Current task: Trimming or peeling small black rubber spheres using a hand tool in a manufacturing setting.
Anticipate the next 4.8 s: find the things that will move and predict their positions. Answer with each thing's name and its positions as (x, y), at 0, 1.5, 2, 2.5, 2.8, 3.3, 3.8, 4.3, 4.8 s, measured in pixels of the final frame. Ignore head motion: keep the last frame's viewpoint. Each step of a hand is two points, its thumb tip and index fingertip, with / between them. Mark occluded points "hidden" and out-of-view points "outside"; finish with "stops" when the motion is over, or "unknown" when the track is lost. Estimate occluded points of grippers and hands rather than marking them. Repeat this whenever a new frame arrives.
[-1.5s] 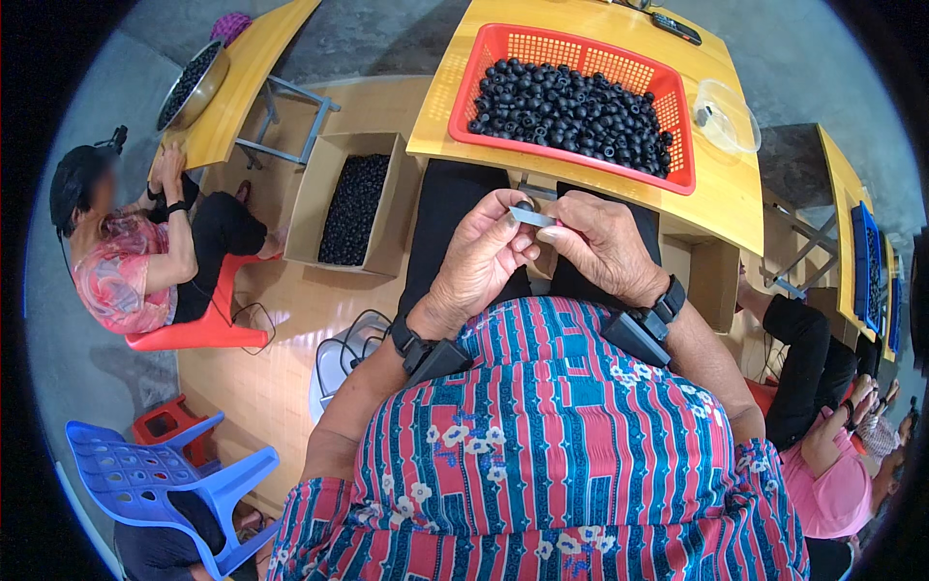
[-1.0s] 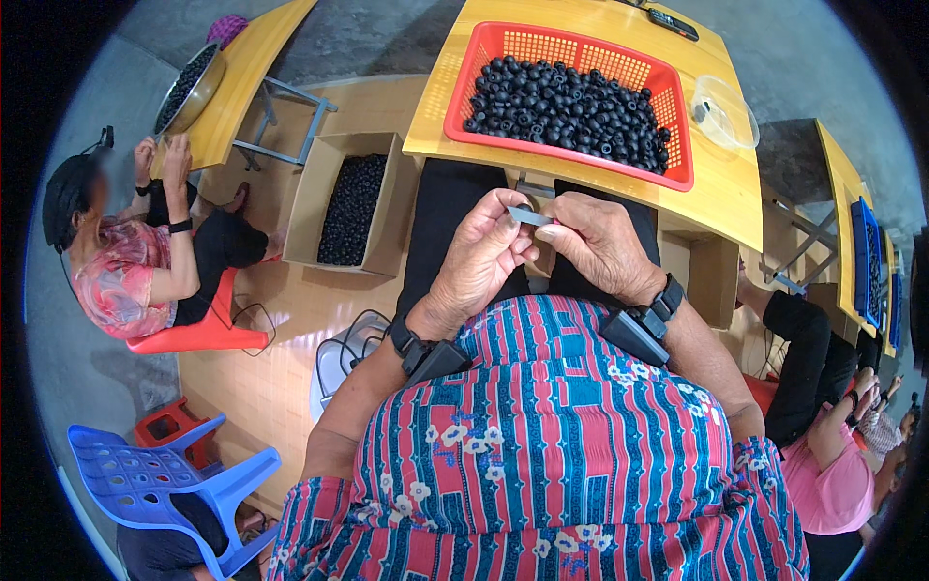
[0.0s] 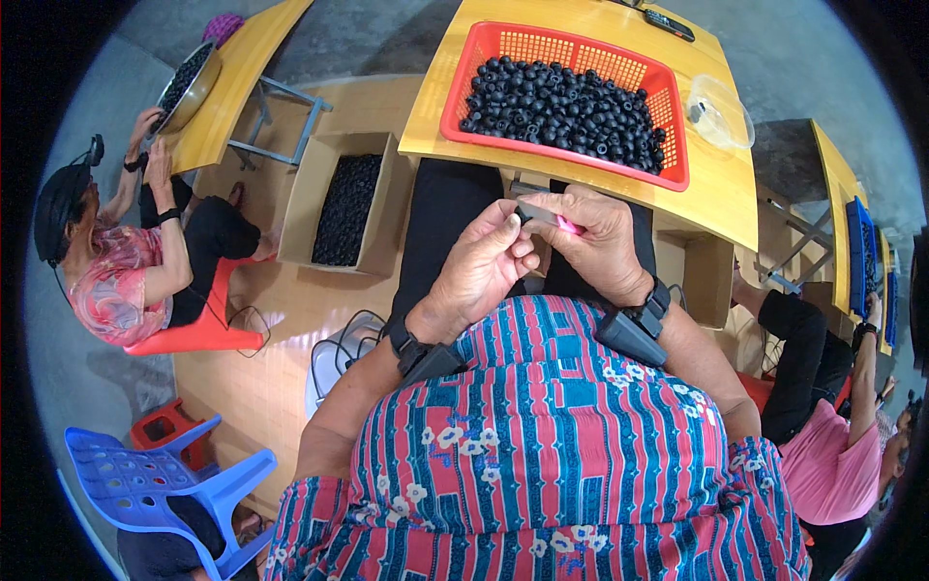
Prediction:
small knife with pink handle: (556, 221) (531, 133) (579, 160) (547, 215) (556, 209) (555, 216) (529, 228) stops
small black rubber sphere: hidden hidden (548, 192) (531, 220) (527, 222) (525, 225) (503, 215) stops
left hand: (514, 214)/(526, 205) (514, 227)/(525, 226) (522, 227)/(528, 224) (527, 231)/(542, 219) (512, 218)/(541, 206) (511, 216)/(536, 218) (494, 214)/(509, 217) stops
right hand: (536, 232)/(529, 204) (546, 144)/(527, 131) (557, 194)/(554, 189) (542, 238)/(533, 219) (533, 238)/(525, 215) (527, 238)/(526, 219) (529, 238)/(538, 233) stops

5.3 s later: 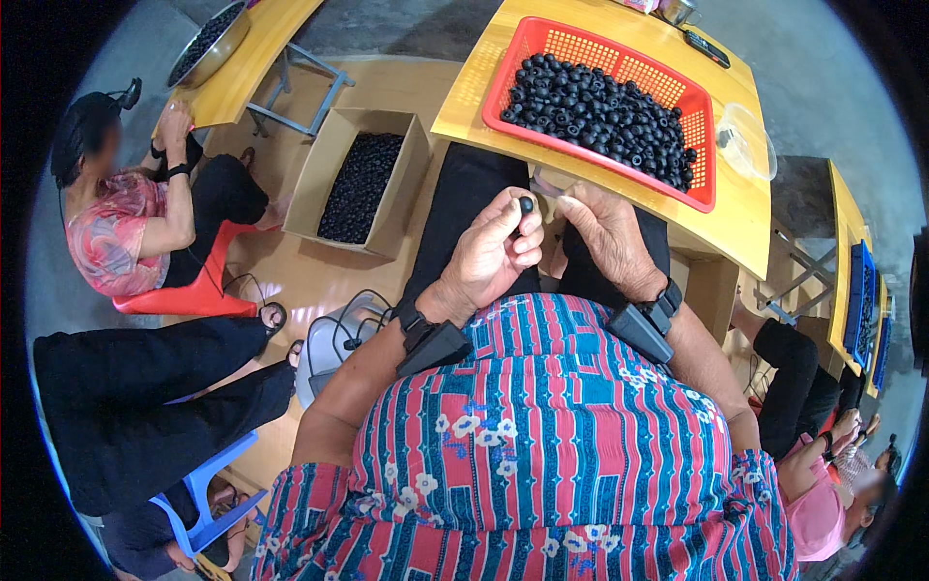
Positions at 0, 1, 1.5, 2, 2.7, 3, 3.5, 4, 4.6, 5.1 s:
small knife with pink handle: (557, 193) (546, 220) (618, 141) (589, 146) (638, 145) (579, 199) (578, 201) (583, 202) (565, 223) (566, 223)
small black rubber sphere: hidden hidden hidden hidden (606, 161) (555, 223) (546, 220) (542, 215) stops
left hand: (515, 201)/(529, 207) (521, 204)/(528, 208) (510, 204)/(531, 207) (515, 206)/(532, 210) (526, 212)/(545, 211) (538, 217)/(550, 213) (534, 215)/(549, 208) (533, 215)/(552, 209) (529, 219)/(542, 209) (534, 221)/(544, 208)
right hand: (564, 204)/(566, 219) (545, 224)/(539, 198) (622, 152)/(615, 132) (607, 155)/(585, 143) (612, 176)/(606, 161) (565, 232)/(559, 217) (553, 228)/(544, 209) (562, 223)/(553, 207) (561, 239)/(564, 225) (563, 236)/(567, 228)

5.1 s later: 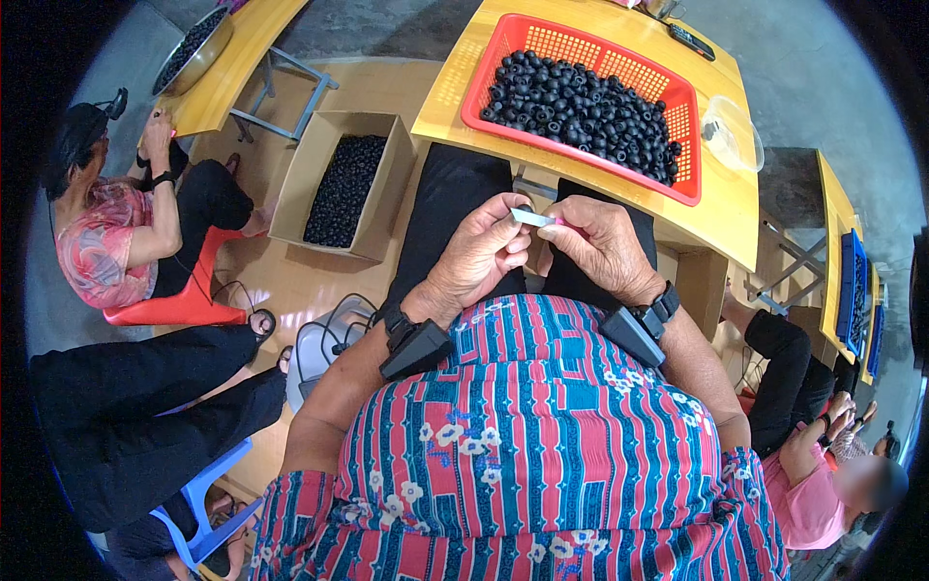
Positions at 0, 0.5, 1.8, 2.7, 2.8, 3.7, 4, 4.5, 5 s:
small knife with pink handle: (550, 221) (554, 207) (534, 236) (574, 133) (573, 132) (571, 194) (570, 195) (569, 200) (548, 219)
small black rubber sphere: hidden hidden hidden hidden hidden (537, 215) (533, 213) (525, 209) (514, 203)
left hand: (517, 219)/(527, 206) (523, 220)/(533, 217) (511, 210)/(522, 200) (511, 217)/(524, 214) (512, 216)/(524, 214) (522, 210)/(547, 208) (520, 212)/(541, 205) (513, 211)/(531, 205) (504, 217)/(519, 201)
right hand: (547, 234)/(551, 225) (562, 221)/(562, 218) (541, 238)/(526, 215) (589, 144)/(570, 125) (590, 143)/(571, 125) (546, 225)/(533, 207) (540, 227)/(531, 203) (542, 217)/(535, 197) (544, 234)/(546, 219)

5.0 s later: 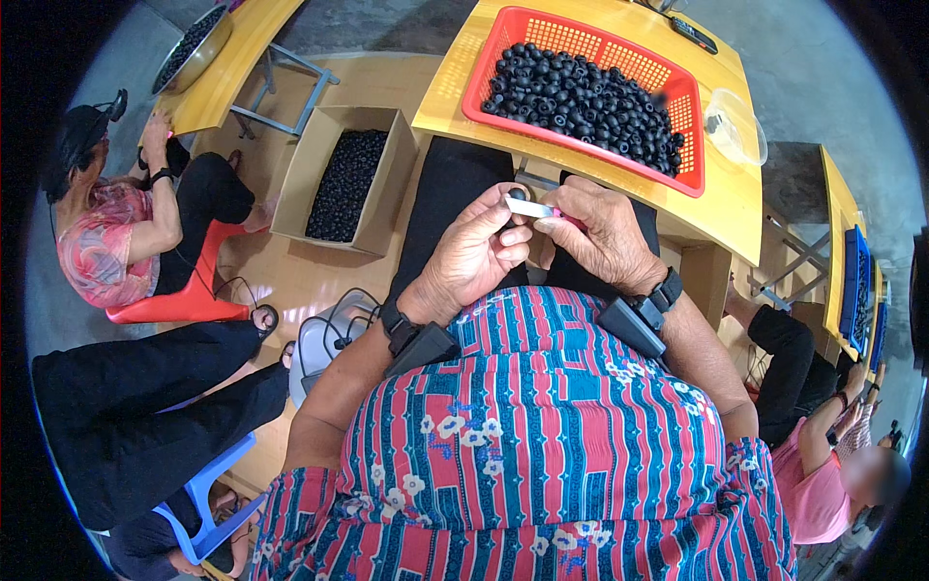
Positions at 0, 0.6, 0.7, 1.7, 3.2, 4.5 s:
small knife with pink handle: (550, 212) (550, 211) (550, 211) (547, 211) (557, 182) (550, 115)
small black rubber sphere: (515, 196) (516, 196) (516, 196) (517, 199) (530, 217) hidden
left hand: (506, 210)/(521, 193) (506, 207)/(521, 194) (505, 207)/(521, 195) (505, 208)/(520, 196) (523, 216)/(534, 213) (507, 203)/(516, 217)
right hand: (546, 227)/(548, 212) (546, 226)/(549, 212) (546, 227)/(549, 213) (544, 228)/(550, 214) (534, 210)/(530, 209) (572, 123)/(555, 109)

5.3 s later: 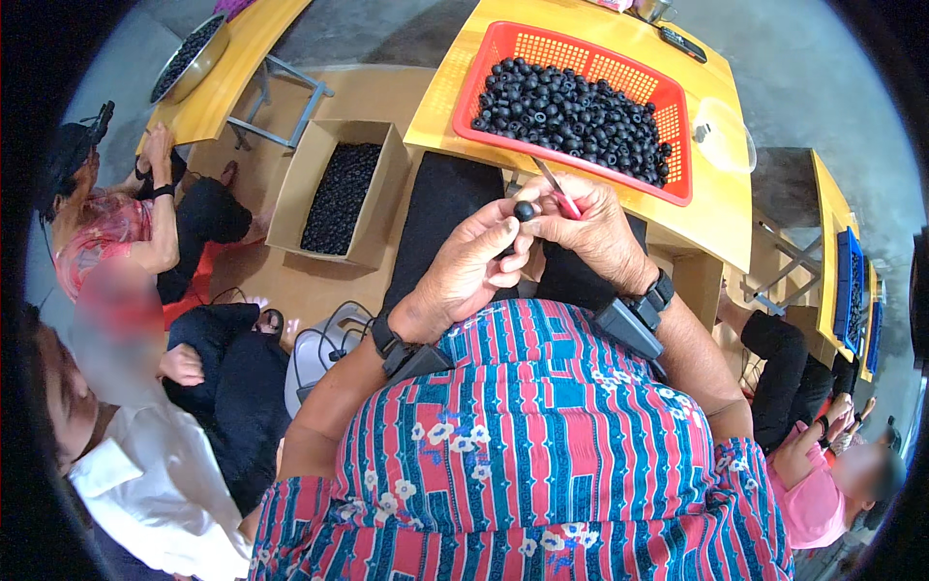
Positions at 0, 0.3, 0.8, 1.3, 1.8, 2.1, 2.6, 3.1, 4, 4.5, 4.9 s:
small knife with pink handle: (559, 190) (551, 194) (533, 211) (525, 218) (524, 204) (532, 194) (534, 211) (526, 204) (533, 202) (535, 201) (522, 229)
small black rubber sphere: (524, 211) (516, 211) (496, 208) (494, 204) (497, 214) (495, 213) (506, 232) (508, 235) (505, 234) (496, 227) (488, 219)
left hand: (507, 218)/(528, 212) (500, 213)/(518, 206) (486, 210)/(504, 203) (484, 214)/(499, 205) (487, 219)/(503, 210) (485, 213)/(502, 210) (497, 233)/(515, 222) (500, 235)/(515, 231) (494, 233)/(514, 227) (488, 227)/(511, 221) (478, 223)/(495, 219)
right hand: (529, 229)/(522, 206) (522, 234)/(517, 209) (529, 225)/(527, 211) (522, 230)/(525, 214) (526, 226)/(530, 213) (527, 213)/(519, 200) (514, 233)/(505, 222) (511, 222)/(507, 226) (518, 227)/(499, 224) (530, 220)/(517, 217) (519, 244)/(524, 231)

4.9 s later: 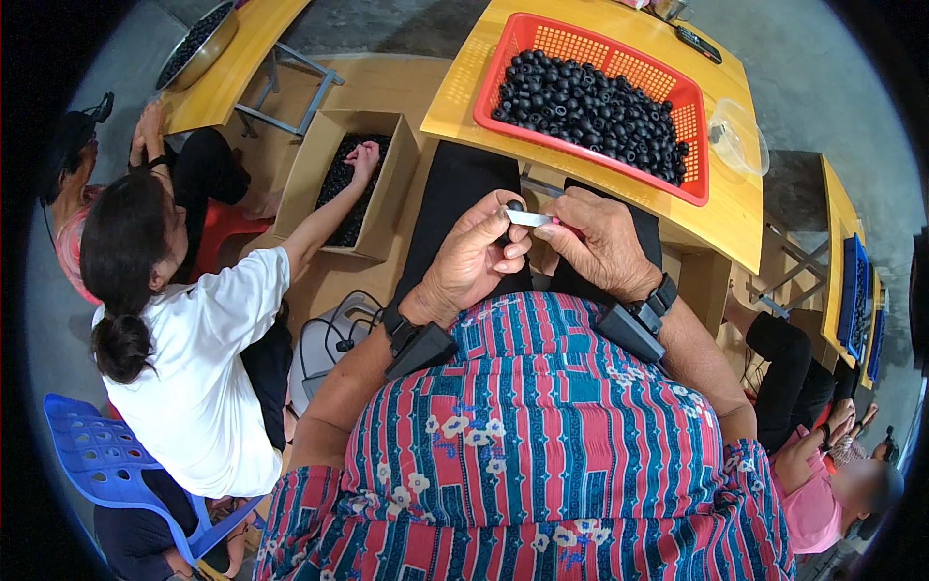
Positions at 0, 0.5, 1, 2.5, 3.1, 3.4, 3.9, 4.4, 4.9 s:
small knife with pink handle: (547, 219) (550, 216) (558, 203) (544, 100) (544, 101) (577, 94) (562, 168) (561, 173) (558, 193)
small black rubber sphere: hidden hidden hidden hidden hidden (558, 117) (523, 193) (524, 197) (522, 208)
left hand: (504, 211)/(520, 209) (503, 214)/(520, 208) (505, 213)/(527, 210) (505, 207)/(516, 207) (503, 204)/(511, 209) (501, 204)/(517, 200) (496, 192)/(528, 191) (507, 202)/(530, 191) (507, 202)/(531, 202)
right hand: (544, 234)/(549, 222) (544, 231)/(550, 217) (554, 212)/(557, 203) (553, 124)/(546, 110) (552, 124)/(548, 116) (565, 130)/(566, 116) (528, 205)/(530, 190) (526, 206)/(530, 190) (520, 219)/(520, 202)

